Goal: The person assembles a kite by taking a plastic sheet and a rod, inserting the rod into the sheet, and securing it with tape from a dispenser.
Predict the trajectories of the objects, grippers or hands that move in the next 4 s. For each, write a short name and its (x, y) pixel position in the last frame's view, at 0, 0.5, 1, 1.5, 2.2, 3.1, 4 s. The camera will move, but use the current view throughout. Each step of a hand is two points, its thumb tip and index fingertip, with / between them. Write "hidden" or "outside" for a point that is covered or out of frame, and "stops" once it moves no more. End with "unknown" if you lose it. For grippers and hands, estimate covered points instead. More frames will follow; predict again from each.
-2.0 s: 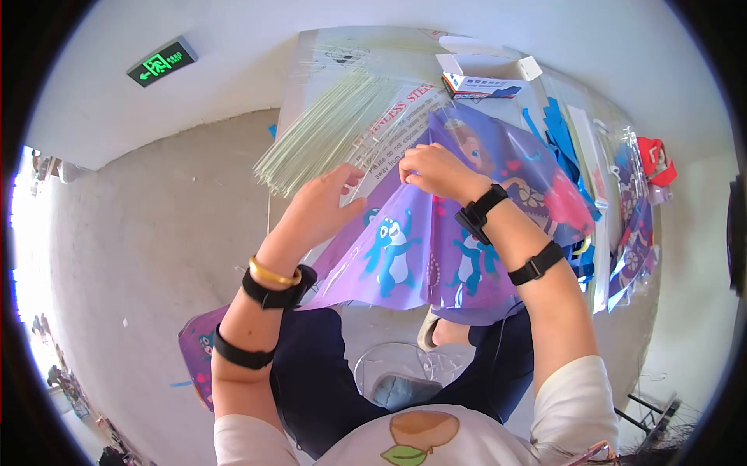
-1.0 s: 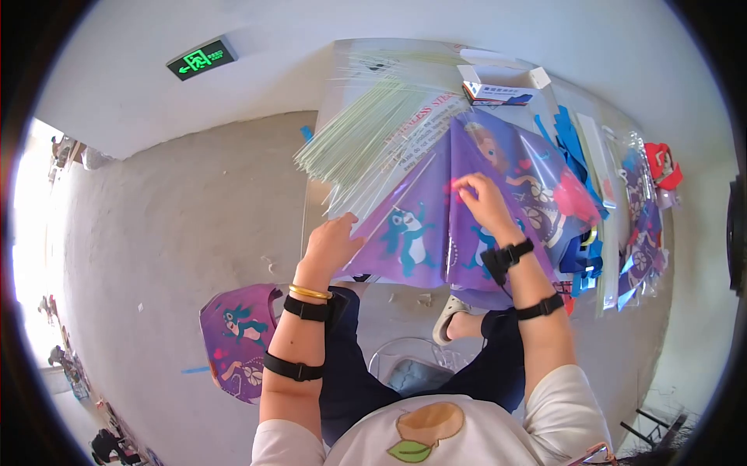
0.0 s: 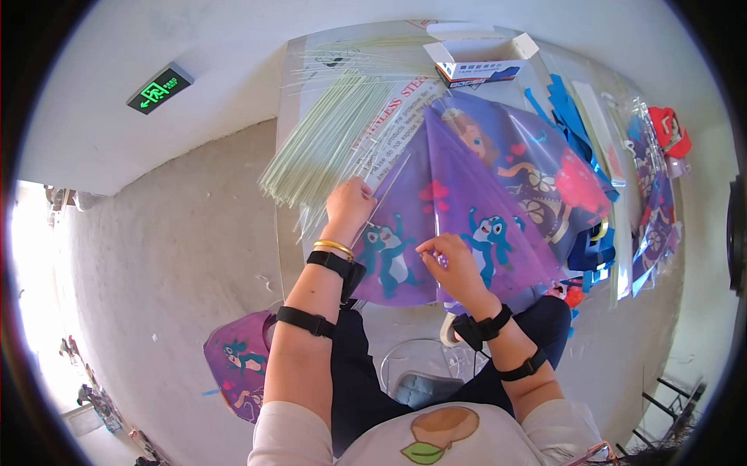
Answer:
purple cartoon-print kite sheet: (438, 216) (437, 216) (444, 238) (456, 235) (463, 248) (461, 221) (458, 220)
left hand: (373, 201)/(367, 194) (370, 199)/(367, 199) (394, 199)/(389, 194) (403, 207)/(399, 194) (405, 240)/(401, 211) (416, 233)/(416, 226) unknown
right hand: (427, 258)/(424, 252) (419, 264)/(414, 259) (457, 337)/(455, 333) (492, 425)/(491, 421) (541, 400)/(539, 398) (435, 237)/(434, 236) (429, 232)/(426, 238)

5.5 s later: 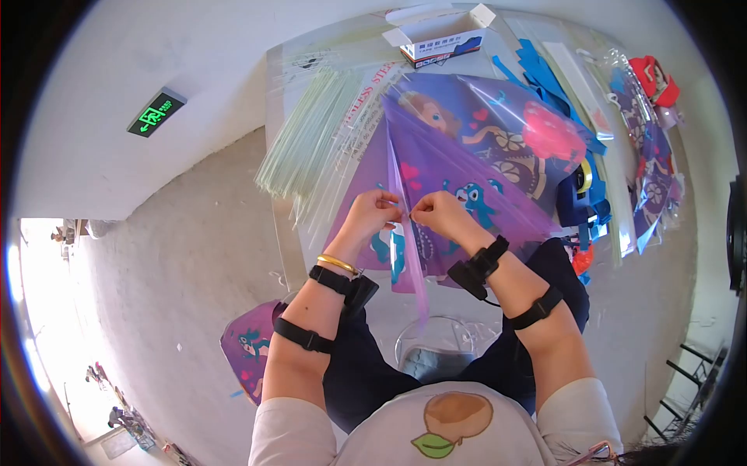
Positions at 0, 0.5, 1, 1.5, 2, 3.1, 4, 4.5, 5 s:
left hand: (400, 210)/(399, 200) (405, 209)/(402, 201) (403, 212)/(400, 202) (400, 213)/(398, 203) (399, 213)/(394, 204) (376, 199)/(375, 204) (415, 205)/(416, 208) (418, 210)/(417, 212) (420, 214)/(421, 216)
right hand: (414, 215)/(419, 218) (414, 212)/(420, 215) (404, 211)/(418, 214) (407, 210)/(414, 213) (411, 213)/(415, 216) (412, 219)/(413, 218) (448, 216)/(445, 211) (433, 210)/(430, 212) (432, 211)/(432, 218)

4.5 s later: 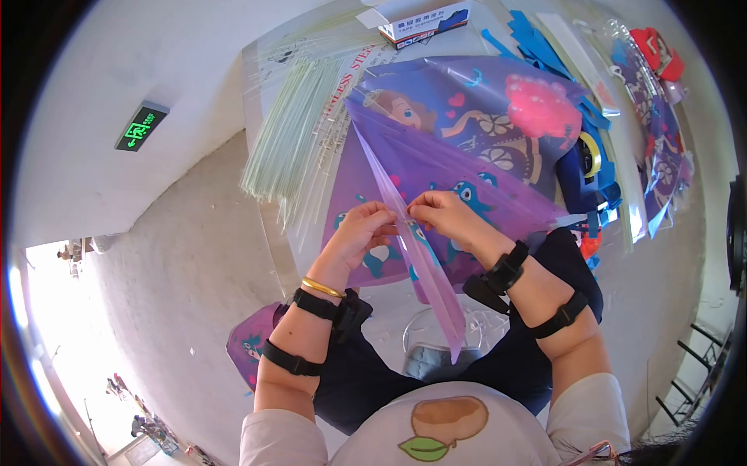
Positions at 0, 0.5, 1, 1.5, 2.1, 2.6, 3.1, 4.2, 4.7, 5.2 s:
left hand: (393, 211)/(393, 213) (397, 214)/(397, 217) (401, 218)/(407, 220) (405, 220)/(407, 223) (404, 220)/(405, 224) (406, 222)/(406, 223) (405, 220)/(406, 221) (409, 226)/(408, 230) stops
right hand: (410, 209)/(408, 212) (410, 210)/(411, 217) (412, 209)/(412, 216) (413, 209)/(413, 216) (422, 218)/(425, 213) (419, 219)/(421, 218) (419, 220)/(422, 219) (414, 226)/(426, 227) (415, 227)/(427, 229) (418, 225)/(422, 224)

